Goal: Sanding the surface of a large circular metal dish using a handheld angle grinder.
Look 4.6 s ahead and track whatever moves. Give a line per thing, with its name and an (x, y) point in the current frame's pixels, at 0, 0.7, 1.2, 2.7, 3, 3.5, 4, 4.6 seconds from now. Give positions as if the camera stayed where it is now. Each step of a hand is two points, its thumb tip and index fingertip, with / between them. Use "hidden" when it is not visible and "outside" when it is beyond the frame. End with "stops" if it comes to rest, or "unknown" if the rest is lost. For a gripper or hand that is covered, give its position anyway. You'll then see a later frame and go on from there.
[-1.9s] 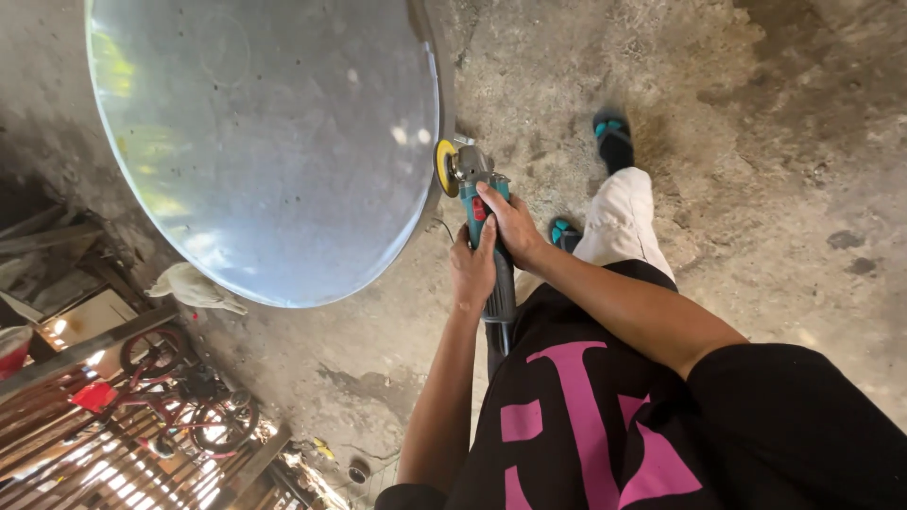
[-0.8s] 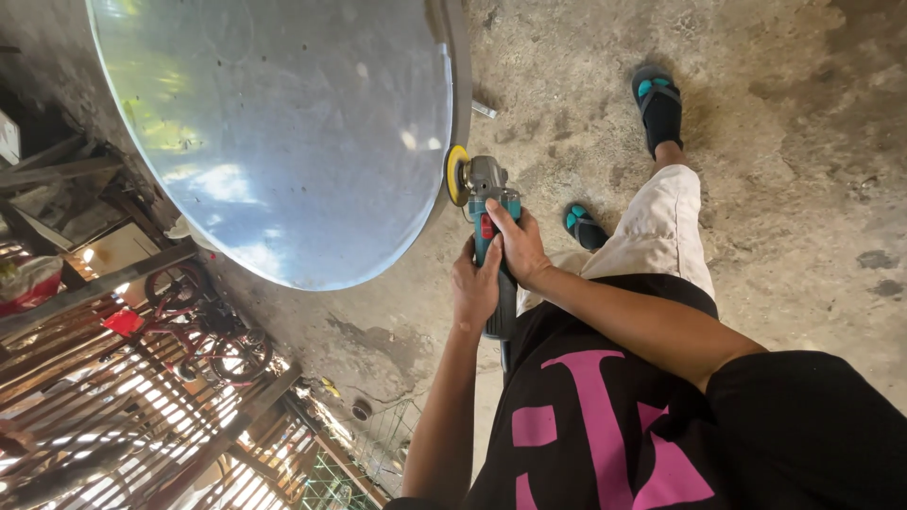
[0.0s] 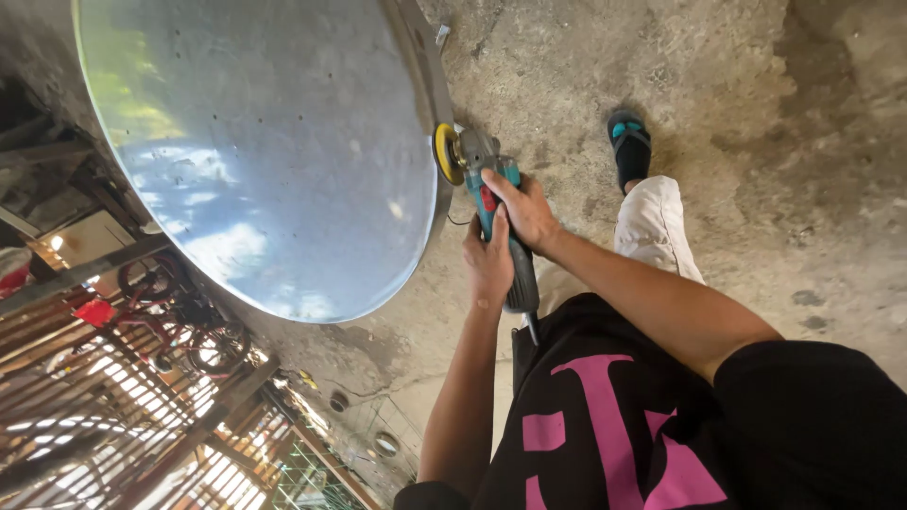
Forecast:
teal angle grinder with yellow sanding pad: (497, 213) (494, 226) (493, 234) (466, 151) (464, 152) (461, 155) (457, 143) (449, 140)
left hand: (502, 209)/(496, 207) (498, 226)/(496, 225) (493, 235)/(490, 230) (459, 147)/(466, 155) (459, 150)/(467, 156) (458, 153)/(470, 161) (451, 141)/(464, 149) (333, 133)/(290, 129)
right hand: (489, 174)/(494, 190) (482, 192)/(490, 212) (478, 199)/(482, 217) (440, 113)/(458, 135) (439, 114)/(458, 135) (437, 118)/(456, 139) (429, 104)/(454, 126) (419, 101)/(450, 123)

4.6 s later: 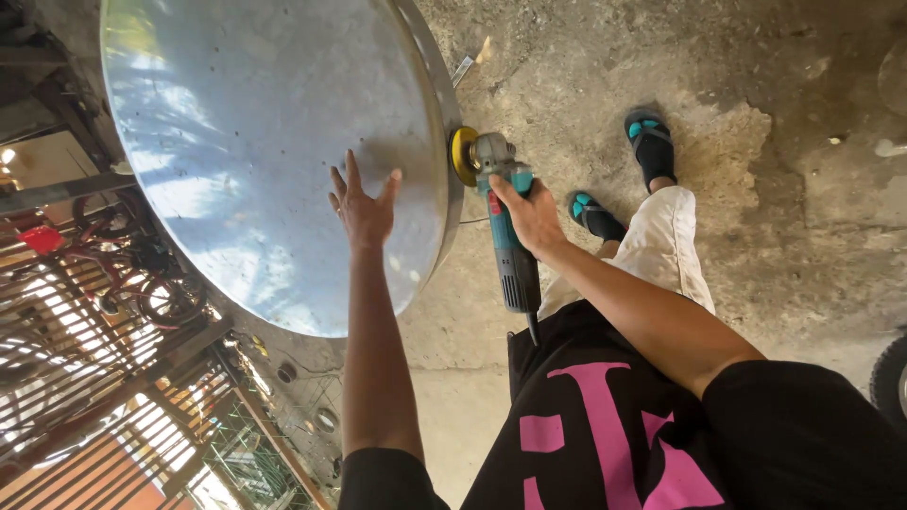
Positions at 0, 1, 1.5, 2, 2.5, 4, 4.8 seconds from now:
teal angle grinder with yellow sanding pad: (507, 217) (511, 172) (512, 205) (516, 212) (511, 196) (510, 204) (505, 164)
left hand: (393, 173)/(348, 155) (411, 177)/(349, 145) (405, 160)/(339, 131) (403, 164)/(338, 138) (403, 165)/(335, 138) (414, 180)/(351, 146) (413, 177)/(349, 144)
right hand: (494, 181)/(508, 194) (490, 132)/(494, 153) (494, 170)/(496, 181) (496, 178)/(501, 192) (489, 162)/(493, 171) (496, 168)/(501, 178) (485, 126)/(493, 148)

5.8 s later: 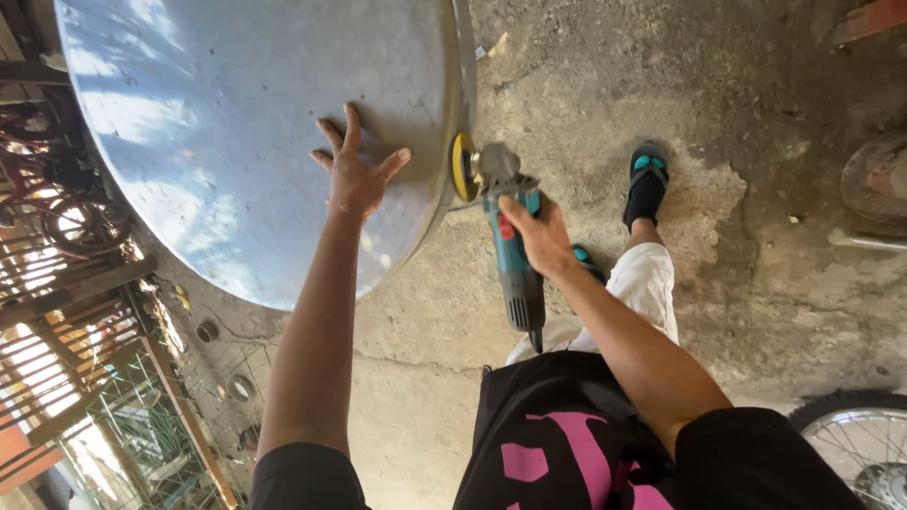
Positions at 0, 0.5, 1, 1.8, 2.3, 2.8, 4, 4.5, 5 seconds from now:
teal angle grinder with yellow sanding pad: (513, 235) (512, 239) (516, 213) (520, 201) (531, 93) (537, 64) (533, 187) (525, 205) (534, 169)
right hand: (503, 197)/(502, 202) (499, 207)/(504, 204) (505, 187)/(505, 190) (511, 168)/(513, 175) (509, 38)/(513, 65) (509, 6)/(512, 50) (519, 126)/(511, 144) (509, 154)/(505, 169) (516, 119)/(514, 142)

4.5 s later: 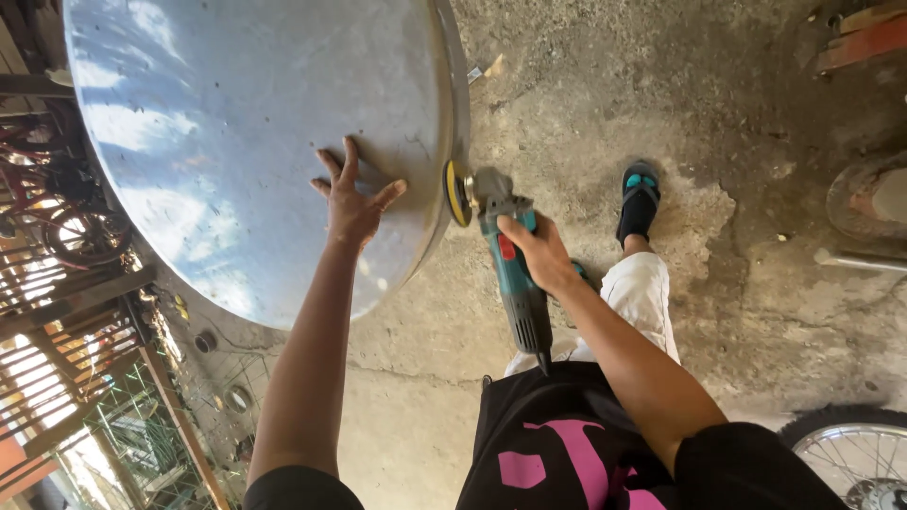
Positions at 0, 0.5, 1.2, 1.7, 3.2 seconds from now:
teal angle grinder with yellow sanding pad: (514, 258) (524, 223) (527, 128) (528, 156) (509, 193)
left hand: (407, 188)/(347, 137) (409, 189)/(346, 138) (409, 221)/(352, 175) (406, 213)/(347, 164) (406, 202)/(350, 153)
right hand: (501, 213)/(496, 219) (509, 180)/(506, 194) (498, 77)/(504, 110) (503, 107)/(505, 133) (493, 158)/(494, 173)

